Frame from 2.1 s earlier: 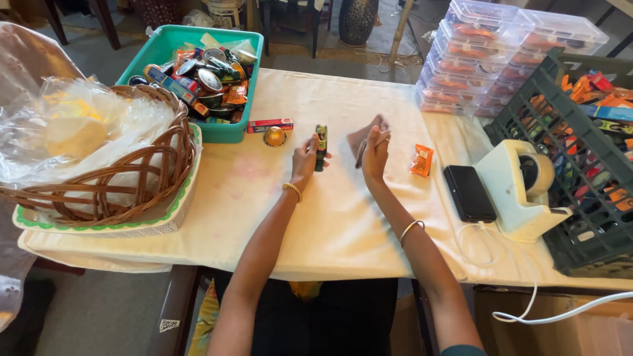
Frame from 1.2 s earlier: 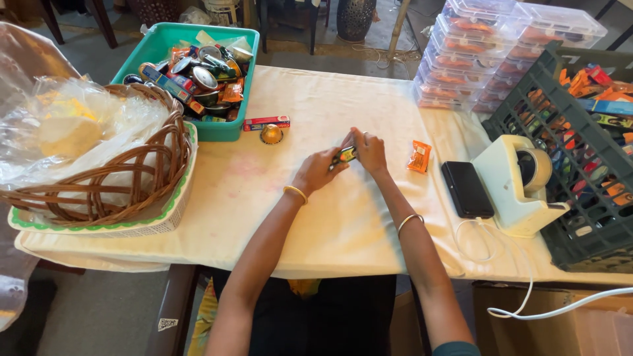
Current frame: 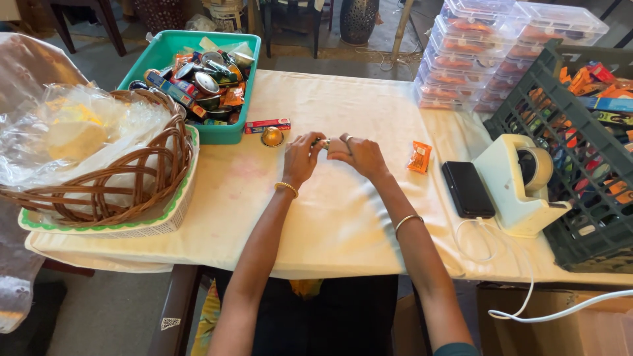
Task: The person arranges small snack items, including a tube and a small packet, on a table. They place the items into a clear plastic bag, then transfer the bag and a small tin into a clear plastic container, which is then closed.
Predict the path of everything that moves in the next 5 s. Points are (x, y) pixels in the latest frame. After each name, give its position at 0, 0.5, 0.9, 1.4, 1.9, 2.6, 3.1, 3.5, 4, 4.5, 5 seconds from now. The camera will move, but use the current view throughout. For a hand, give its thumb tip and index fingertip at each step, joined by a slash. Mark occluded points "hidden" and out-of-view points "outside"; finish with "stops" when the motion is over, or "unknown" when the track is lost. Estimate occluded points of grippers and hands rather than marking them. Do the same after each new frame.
small green and black tube: (323, 144) (317, 140) (328, 147) (322, 145) (347, 147) (337, 151) (348, 149) (361, 147) (366, 156) (366, 154) (361, 150)
brown cloth: (337, 147) (330, 151) (340, 152) (332, 151) (360, 135) (352, 152) (366, 136) (367, 136) (385, 137) (385, 135) (375, 135)
left hand: (324, 140)/(323, 139) (319, 134)/(318, 135) (323, 136)/(318, 144) (317, 130)/(315, 138) (339, 146)/(338, 149) (331, 139)/(329, 163) (341, 150)/(337, 145) (356, 161)/(350, 151) (365, 172)/(353, 160) (354, 156)/(357, 170) (353, 156)/(354, 170)
right hand: (328, 157)/(343, 142) (332, 154)/(336, 142) (342, 155)/(347, 147) (332, 157)/(338, 147) (362, 123)/(354, 136) (340, 155)/(350, 142) (381, 118)/(356, 136) (378, 129)/(361, 133) (390, 125)/(384, 129) (383, 125)/(379, 131) (367, 127)/(368, 128)

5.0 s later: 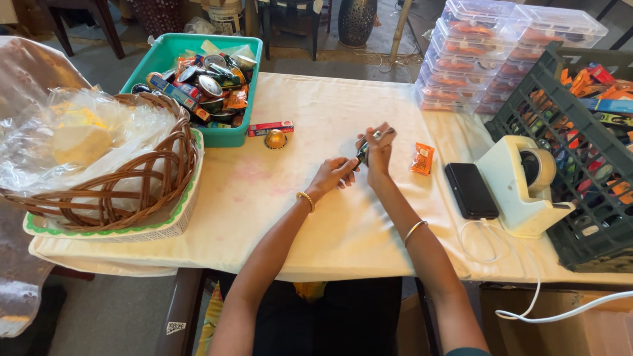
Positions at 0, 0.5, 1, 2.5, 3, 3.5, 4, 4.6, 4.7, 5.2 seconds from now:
small green and black tube: (363, 152) (336, 136) (332, 148) (279, 144) stops
brown cloth: (377, 137) (350, 138) (352, 144) (421, 148) (342, 132) (333, 139) (333, 136) (331, 139) (334, 131) (338, 133)
small orange packet: (421, 159) (421, 159) (421, 159) hidden (329, 143) (325, 143) (327, 159) (327, 163) (327, 161) (333, 164)
left hand: (355, 159)/(356, 172) (350, 157)/(345, 167) (323, 136)/(312, 120) (300, 151)/(306, 146) (323, 136)/(335, 132) (314, 136)/(332, 151) (311, 134)/(333, 137) (311, 134)/(334, 140) (314, 135)/(337, 145) (325, 139)/(340, 153)
right hand: (369, 130)/(370, 131) (343, 139)/(338, 128) (341, 142)/(337, 141) (407, 150)/(431, 143) (334, 149)/(340, 126) (334, 146)/(340, 120) (330, 152)/(333, 128) (329, 150)/(333, 124) (332, 147)/(333, 123) (336, 143)/(335, 122)

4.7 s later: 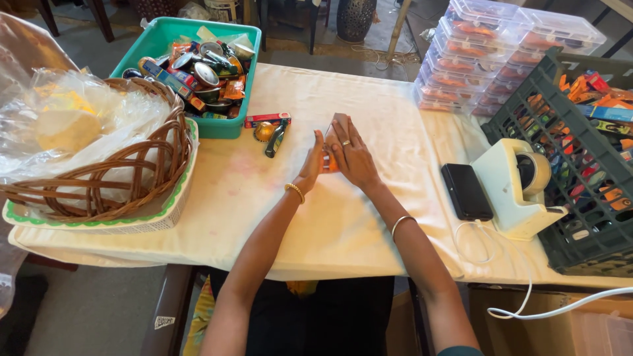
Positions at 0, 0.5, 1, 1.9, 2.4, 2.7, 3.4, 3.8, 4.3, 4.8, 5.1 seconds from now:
brown cloth: (337, 129) (341, 131) (330, 132) (326, 138) (328, 143) (318, 134) (331, 146) (362, 134) (317, 143) (339, 135) (313, 145)
small orange packet: (328, 158) (334, 162) hidden hidden (327, 158) (325, 134) (329, 164) (348, 152) (314, 124) (334, 156) (329, 131)
left hand: (316, 131)/(338, 143) (327, 136)/(341, 151) (314, 130)/(333, 142) (309, 133)/(331, 134) (306, 129)/(334, 133) (295, 127)/(317, 127) (325, 137)/(339, 149) (348, 160)/(350, 146) (318, 137)/(308, 119) (324, 134)/(352, 138) (303, 129)/(326, 126)
right hand: (334, 145)/(337, 120) (338, 141)/(338, 119) (320, 159)/(327, 132) (327, 156)/(321, 139) (329, 149)/(325, 134) (320, 156)/(315, 134) (330, 152)/(324, 137) (374, 129)/(361, 132) (326, 151)/(325, 132) (344, 137)/(335, 124) (315, 157)/(313, 135)

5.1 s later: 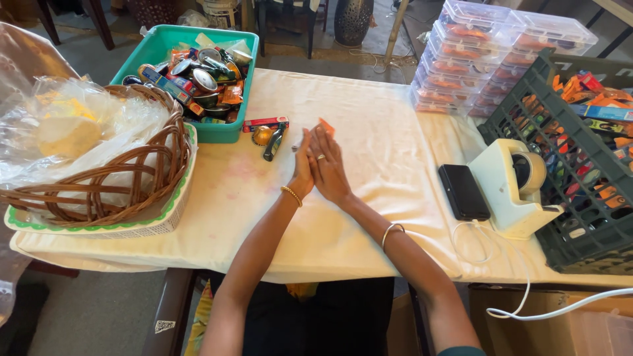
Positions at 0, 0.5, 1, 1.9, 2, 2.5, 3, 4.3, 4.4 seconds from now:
brown cloth: (310, 145) (337, 136) (312, 137) (334, 137) (331, 144) (308, 146) (329, 141) (315, 140) (315, 139)
small orange packet: (325, 132) (331, 164) (320, 129) (326, 164) (327, 168) (310, 136) (329, 161) hidden hidden
left hand: (299, 130)/(322, 127) (331, 139)/(342, 152) (295, 133)/(315, 137) (312, 133)/(326, 141) (316, 137)/(336, 148) (287, 132)/(317, 135) (303, 132)/(338, 138) (303, 140)/(315, 142) (308, 135)/(320, 135)
right hand: (312, 158)/(309, 135) (341, 135)/(341, 132) (315, 155)/(309, 134) (328, 144)/(329, 133) (333, 140)/(333, 136) (311, 161)/(311, 139) (336, 137)/(330, 135) (319, 150)/(324, 125) (319, 148)/(325, 123)

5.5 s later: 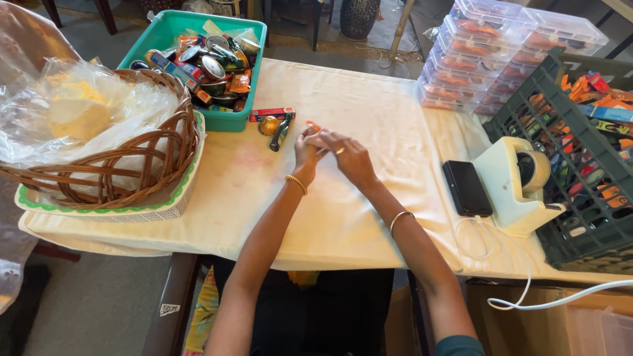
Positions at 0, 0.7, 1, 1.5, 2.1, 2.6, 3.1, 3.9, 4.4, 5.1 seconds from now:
brown cloth: (318, 140) (345, 123) (317, 140) (336, 128) (337, 134) (314, 138) (346, 135) (340, 129) (338, 138) (335, 123)
small orange packet: (314, 130) (338, 156) (320, 129) (333, 155) (336, 156) (316, 123) (342, 160) (318, 137) (322, 145) (330, 157)
left hand: (320, 132)/(317, 129) (322, 127)/(354, 141) (297, 123)/(325, 128) (310, 129)/(345, 133) (318, 128)/(347, 136) (291, 121)/(317, 123) (355, 148)/(351, 135) (331, 134)/(309, 129) (329, 135)/(340, 145) (317, 125)/(340, 132)
right hand: (334, 146)/(324, 132) (352, 128)/(359, 106) (319, 153)/(316, 131) (339, 136)/(334, 117) (342, 134)/(338, 122) (312, 160)/(308, 135) (345, 131)/(347, 129) (347, 140)/(345, 122) (340, 139)/(343, 130) (337, 135)/(337, 116)

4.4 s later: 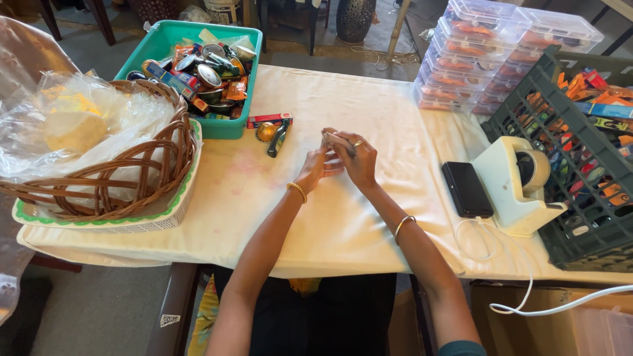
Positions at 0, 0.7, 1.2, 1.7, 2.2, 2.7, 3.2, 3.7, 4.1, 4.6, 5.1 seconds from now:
brown cloth: (333, 140) (330, 126) (312, 137) (327, 138) (304, 136) (325, 143) (382, 123) (418, 152) stops
small orange packet: (319, 148) (327, 160) (322, 125) (323, 158) (317, 125) (321, 164) (303, 138) (276, 152) stops
left hand: (326, 138)/(336, 148) (313, 128)/(337, 134) (279, 120)/(307, 130) (307, 128)/(327, 148) (286, 133)/(310, 133) (322, 136)/(331, 143) (312, 139)/(306, 130) (303, 127)/(297, 107) (160, 45)/(161, 38) outside outside
right hand: (336, 142)/(339, 133) (333, 138)/(333, 119) (310, 161)/(303, 136) (334, 133)/(332, 137) (309, 157)/(300, 135) (326, 142)/(328, 135) (388, 122)/(392, 121) (385, 134)/(397, 121) (371, 144)/(378, 133) (367, 147)/(373, 140) (365, 147)/(372, 141)

